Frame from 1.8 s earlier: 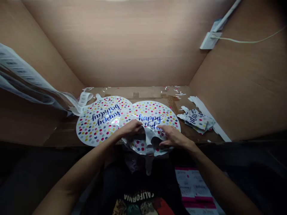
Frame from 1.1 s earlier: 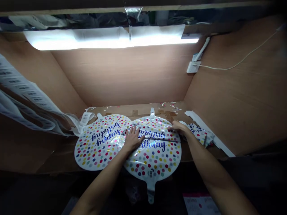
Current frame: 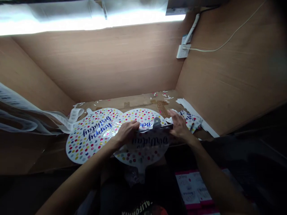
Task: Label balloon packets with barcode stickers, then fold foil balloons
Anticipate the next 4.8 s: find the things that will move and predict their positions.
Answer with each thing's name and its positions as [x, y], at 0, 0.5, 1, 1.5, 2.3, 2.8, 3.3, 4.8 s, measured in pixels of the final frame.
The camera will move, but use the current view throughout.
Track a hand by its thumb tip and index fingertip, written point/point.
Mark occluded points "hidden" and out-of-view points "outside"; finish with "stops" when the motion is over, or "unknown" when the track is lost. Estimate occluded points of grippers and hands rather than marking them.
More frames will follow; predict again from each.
polka-dot birthday foil balloon: [150, 135] [144, 143] [146, 138] [144, 149] [142, 158] [142, 173] [177, 121] [184, 120]
polka-dot birthday foil balloon: [143, 152] [143, 152] [143, 152] [143, 152] [143, 152] [143, 152] [143, 152] [136, 135]
left hand: [136, 131]/[137, 133] [127, 152]/[131, 150] [143, 139]/[141, 136] [138, 144]/[137, 145] [141, 152]/[141, 148] [141, 154]/[139, 159] [136, 151]/[136, 153] [135, 148]/[135, 144]
right hand: [166, 128]/[167, 116] [161, 149]/[158, 150] [162, 138]/[165, 139] [150, 140]/[149, 138] [147, 149]/[147, 143] [149, 157]/[148, 155] [180, 115]/[180, 116] [147, 144]/[147, 147]

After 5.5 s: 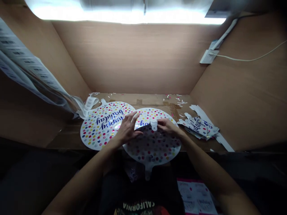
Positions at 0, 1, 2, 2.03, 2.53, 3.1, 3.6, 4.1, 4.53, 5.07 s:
polka-dot birthday foil balloon: [151, 136] [158, 119] [158, 119] [158, 120] [152, 136] [155, 141] [159, 147] [152, 146] [154, 152] [189, 122]
left hand: [140, 135]/[141, 127] [141, 120]/[137, 115] [136, 119]/[134, 120] [134, 121]/[133, 122] [130, 143]/[133, 145] [153, 137]/[150, 136] [149, 138]/[147, 139] [150, 146]/[150, 142] [146, 147]/[148, 148] [149, 147]/[148, 134]
right hand: [157, 127]/[158, 129] [183, 120]/[184, 120] [171, 118]/[169, 120] [172, 120]/[169, 120] [171, 147]/[167, 148] [172, 138]/[175, 140] [161, 138]/[161, 138] [156, 142]/[153, 139] [161, 147]/[161, 149] [193, 125]/[189, 124]

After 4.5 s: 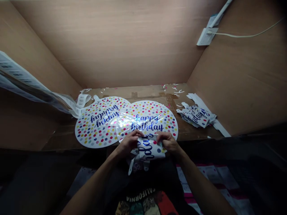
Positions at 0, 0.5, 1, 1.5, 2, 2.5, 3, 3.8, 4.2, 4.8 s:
polka-dot birthday foil balloon: [149, 148] [186, 113] [197, 113] [197, 114] [196, 117] stops
polka-dot birthday foil balloon: [148, 124] [148, 124] [148, 124] [149, 124] [147, 129] [146, 129] [148, 120] [155, 115] [157, 128] [153, 117]
left hand: [142, 142]/[144, 143] [145, 141]/[145, 129] [146, 144]/[148, 143] [143, 140]/[142, 143] [143, 137]/[143, 133] [132, 128]/[136, 128] unknown
right hand: [158, 140]/[158, 142] [190, 115]/[186, 114] [187, 115]/[189, 110] [187, 115]/[191, 110] [158, 133]/[158, 136] [160, 132]/[164, 134] [153, 108]/[161, 110] [178, 115]/[181, 116] [179, 132]/[186, 130] [170, 119]/[168, 117]

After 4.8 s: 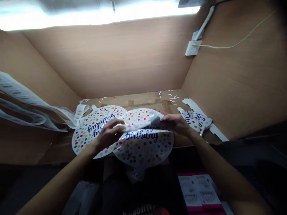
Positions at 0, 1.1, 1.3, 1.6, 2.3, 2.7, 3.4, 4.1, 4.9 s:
polka-dot birthday foil balloon: [146, 125] [145, 140] [147, 148] [147, 156] [145, 166] [187, 123] [182, 109] [181, 112] [181, 112]
polka-dot birthday foil balloon: [143, 141] [143, 141] [143, 141] [143, 141] [143, 141] [143, 141] [143, 141] [138, 140] [140, 122]
left hand: [124, 131]/[126, 131] [143, 137]/[143, 137] [140, 140]/[141, 141] [135, 140]/[141, 143] [144, 152]/[141, 158] [139, 149]/[138, 153] [134, 154]/[139, 149] [134, 127]/[136, 126] [135, 127]/[132, 120]
right hand: [164, 126]/[162, 123] [155, 138]/[155, 136] [151, 139]/[150, 138] [152, 139]/[155, 140] [150, 153]/[149, 153] [186, 116]/[185, 118] [177, 113]/[183, 107] [154, 126]/[154, 130] [160, 120]/[164, 123]

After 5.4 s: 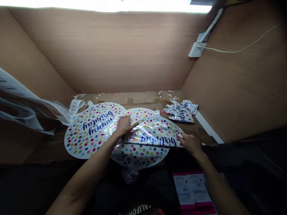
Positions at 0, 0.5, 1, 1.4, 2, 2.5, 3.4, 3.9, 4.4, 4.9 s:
polka-dot birthday foil balloon: [153, 133] [156, 136] [145, 144] [144, 140] [149, 142] [151, 163] [145, 162] [192, 110] [188, 114] [188, 114]
polka-dot birthday foil balloon: [141, 152] [141, 152] [141, 152] [141, 152] [141, 152] [141, 152] [141, 152] [141, 152] [135, 144] [126, 147]
left hand: [138, 123]/[131, 117] [143, 129]/[141, 129] [123, 154]/[126, 156] [129, 136]/[127, 137] [143, 140]/[141, 138] [135, 142]/[136, 142] [149, 149]/[143, 156] [135, 159]/[134, 152] [136, 146]/[132, 151] [135, 145]/[132, 147]
right hand: [179, 136]/[182, 138] [174, 127]/[177, 117] [163, 153]/[159, 155] [160, 136]/[163, 138] [155, 139]/[152, 136] [156, 141]/[157, 143] [150, 149]/[148, 152] [184, 108]/[185, 107] [157, 137]/[156, 128] [146, 152]/[143, 152]

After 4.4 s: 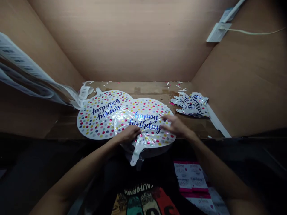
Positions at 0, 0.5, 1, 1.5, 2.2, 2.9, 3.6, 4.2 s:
polka-dot birthday foil balloon: [146, 124] [136, 126] [131, 137] [142, 123] [147, 113] [163, 126] [231, 145] [173, 155]
left hand: [141, 132]/[138, 137] [141, 131]/[138, 133] [135, 134]/[140, 132] unknown
right hand: [162, 126]/[161, 117] [151, 139]/[147, 138] [148, 130]/[155, 134] [152, 109]/[156, 112] [167, 114]/[168, 116] [187, 131]/[190, 135] [183, 122]/[178, 118] [164, 143]/[159, 140]

